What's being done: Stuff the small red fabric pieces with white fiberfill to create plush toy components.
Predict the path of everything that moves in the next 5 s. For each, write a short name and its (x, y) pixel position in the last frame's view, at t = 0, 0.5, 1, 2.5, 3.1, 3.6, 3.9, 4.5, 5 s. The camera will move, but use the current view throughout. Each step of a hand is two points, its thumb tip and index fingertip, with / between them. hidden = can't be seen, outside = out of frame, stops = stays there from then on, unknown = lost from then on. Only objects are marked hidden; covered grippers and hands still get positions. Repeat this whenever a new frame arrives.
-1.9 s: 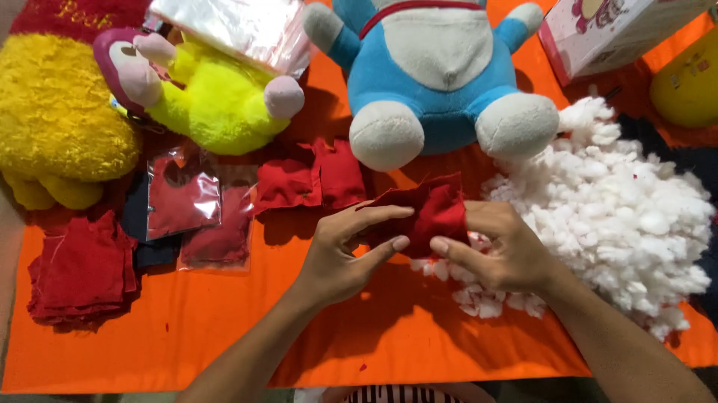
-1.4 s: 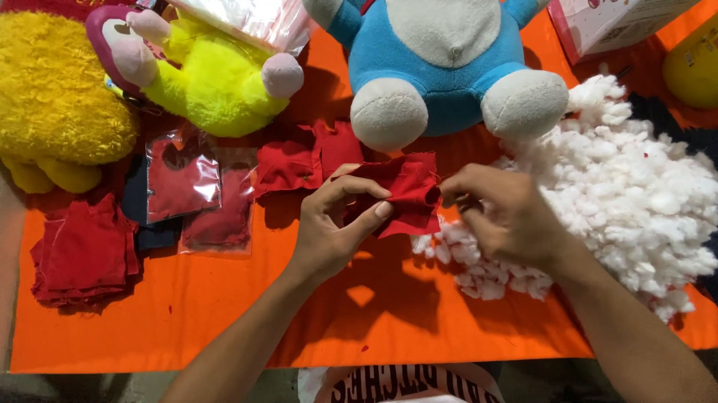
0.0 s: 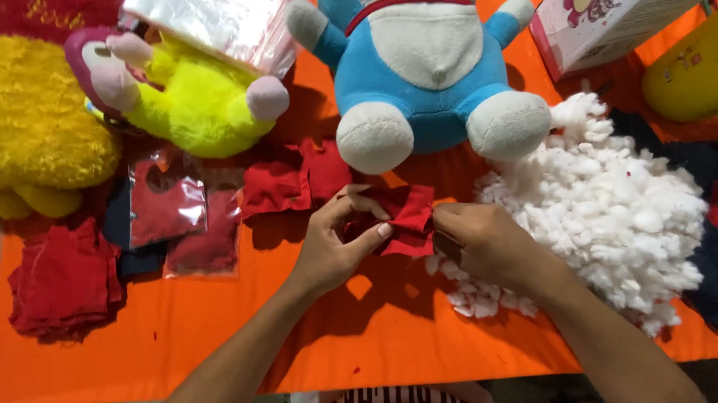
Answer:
small red fabric pouch: (402, 221) (400, 213) (405, 216) (418, 229) (421, 230) (423, 227) (430, 239) (428, 239) (420, 234)
left hand: (390, 228)/(385, 215) (388, 224)/(385, 214) (395, 229)/(392, 214) (407, 242)/(411, 210) (395, 233)/(405, 212) (392, 237)/(399, 211) (404, 239)/(414, 218) (394, 241)/(407, 218) (387, 231)/(400, 211)
right hand: (427, 236)/(441, 240) (444, 205)/(427, 196) (433, 215)/(429, 211) (417, 240)/(421, 249) (415, 246)/(420, 247) (422, 242)/(434, 253) (427, 256)/(450, 270) (421, 251)/(445, 265) (418, 250)/(440, 269)

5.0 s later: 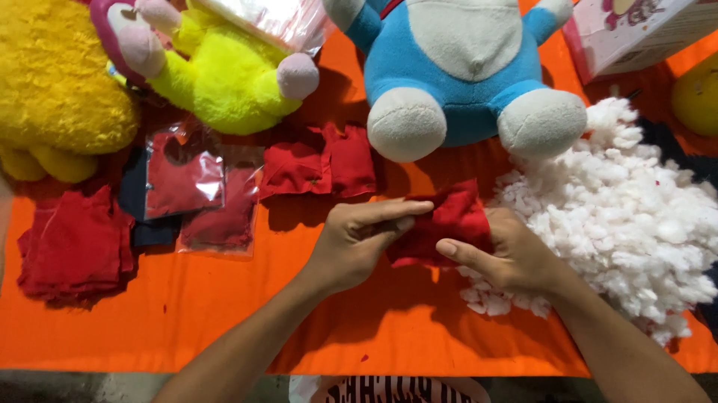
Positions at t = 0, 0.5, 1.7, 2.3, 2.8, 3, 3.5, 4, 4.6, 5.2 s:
small red fabric pouch: (442, 226) (438, 223) (419, 221) (426, 232) (430, 238) (428, 237) (426, 235) (424, 235) (427, 239) (430, 240)
left hand: (407, 220)/(423, 201) (407, 222)/(415, 203) (404, 210)/(411, 206) (411, 220)/(417, 217) (417, 225)/(422, 224) (414, 225)/(420, 222) (414, 224)/(419, 223) (413, 224)/(418, 222) (417, 227)/(422, 225) (417, 229)/(422, 227)
right hand: (438, 243)/(459, 263) (448, 232)/(443, 232) (440, 253)/(433, 231) (452, 244)/(438, 228) (441, 232)/(433, 220) (446, 239)/(438, 219) (451, 249)/(452, 234) (444, 247)/(462, 243) (461, 212)/(446, 201) (471, 202)/(437, 192)

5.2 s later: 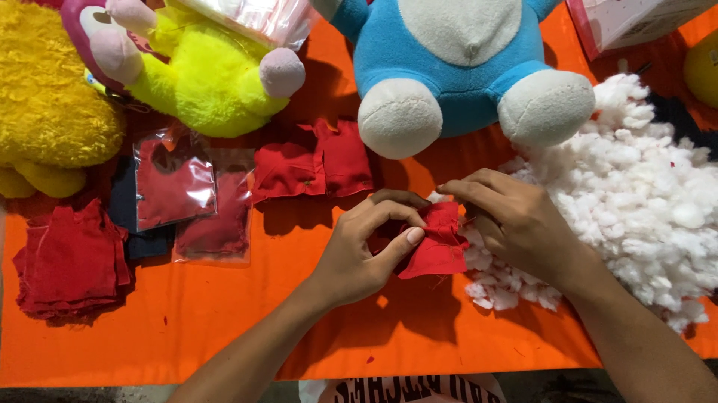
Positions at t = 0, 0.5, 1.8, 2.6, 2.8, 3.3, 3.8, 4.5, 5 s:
small red fabric pouch: (432, 240) (426, 235) (426, 230) (423, 226) (425, 228) (428, 230) (431, 231) (434, 224) (447, 232)
left hand: (418, 229)/(423, 226) (414, 225)/(420, 221) (413, 220)/(418, 218) (407, 220)/(411, 214) (411, 220)/(413, 217) (417, 226)/(415, 221) (423, 234)/(419, 223) (422, 242)/(426, 208) (423, 238)/(442, 203)
right hand: (474, 195)/(438, 187) (456, 205)/(446, 197) (460, 213)/(464, 206) (459, 193)/(458, 193) (465, 207)/(449, 186) (467, 216)/(467, 205) (458, 221)/(459, 205) (468, 221)/(459, 205) (444, 250)/(427, 237)

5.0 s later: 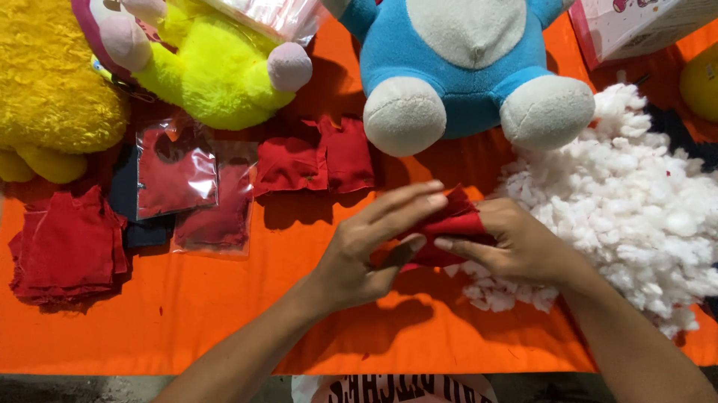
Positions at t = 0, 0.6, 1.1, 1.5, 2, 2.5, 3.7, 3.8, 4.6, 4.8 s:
small red fabric pouch: (443, 229) (438, 222) (439, 224) (438, 219) (440, 225) (446, 220) (444, 223) (444, 221) (420, 212) (418, 213)
left hand: (420, 234)/(440, 200) (406, 208)/(418, 189) (405, 214)/(418, 203) (395, 204)/(407, 196) (411, 212)/(424, 204) (411, 215)/(419, 199) (409, 217)/(417, 197) (410, 217)/(418, 199) (398, 211)/(403, 205) (390, 206)/(393, 201)
right hand: (439, 248)/(423, 235) (439, 252)/(418, 239) (430, 256)/(428, 254) (442, 241)/(434, 227) (428, 246)/(447, 257) (437, 236)/(456, 249) (436, 249)/(452, 258) (436, 249)/(452, 257) (477, 199)/(459, 204) (444, 237)/(451, 215)

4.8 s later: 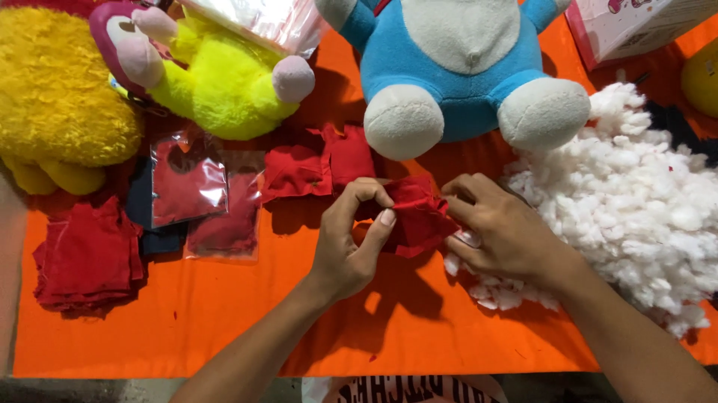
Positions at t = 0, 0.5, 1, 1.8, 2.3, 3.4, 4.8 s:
small red fabric pouch: (415, 215) (425, 230) (428, 239) (429, 251) (430, 250) (428, 244) (426, 244)
white fiberfill tuft: (420, 201) (420, 201) (420, 201) (435, 199) (427, 202) (431, 196) (434, 191)
left hand: (387, 208)/(390, 204) (400, 222)/(406, 220) (403, 230)/(410, 227) (407, 239)/(413, 235) (406, 241)/(413, 236) (404, 237)/(411, 231) (403, 236)/(410, 228)
right hand: (444, 238)/(450, 216) (451, 229)/(434, 211) (461, 216)/(429, 195) (444, 207)/(433, 193) (447, 215)/(430, 199) (448, 208)/(441, 205) (463, 189)/(447, 178)

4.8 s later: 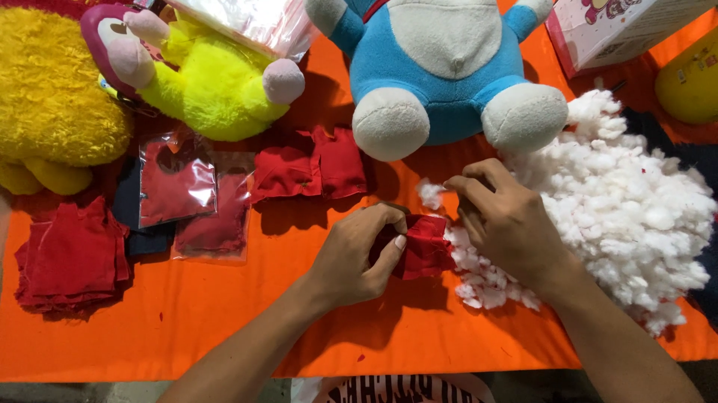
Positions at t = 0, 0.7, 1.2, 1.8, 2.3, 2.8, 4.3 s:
small red fabric pouch: (422, 246) (426, 249) (418, 228) (414, 224) stops
white fiberfill tuft: (431, 194) (432, 195) (441, 192) (438, 173) (444, 192) (449, 193) (460, 184)
left hand: (399, 238)/(406, 230) (402, 241)/(410, 234) (393, 220)/(397, 216) (390, 218)/(395, 213) (394, 221)/(394, 217) (394, 223)/(394, 219) (401, 225)/(396, 211)
right hand: (458, 192)/(443, 182) (458, 199)/(443, 191) (455, 190)/(443, 189) (458, 195)/(453, 193) (461, 196)/(456, 187) (471, 185)/(467, 179) (496, 178)/(493, 179)

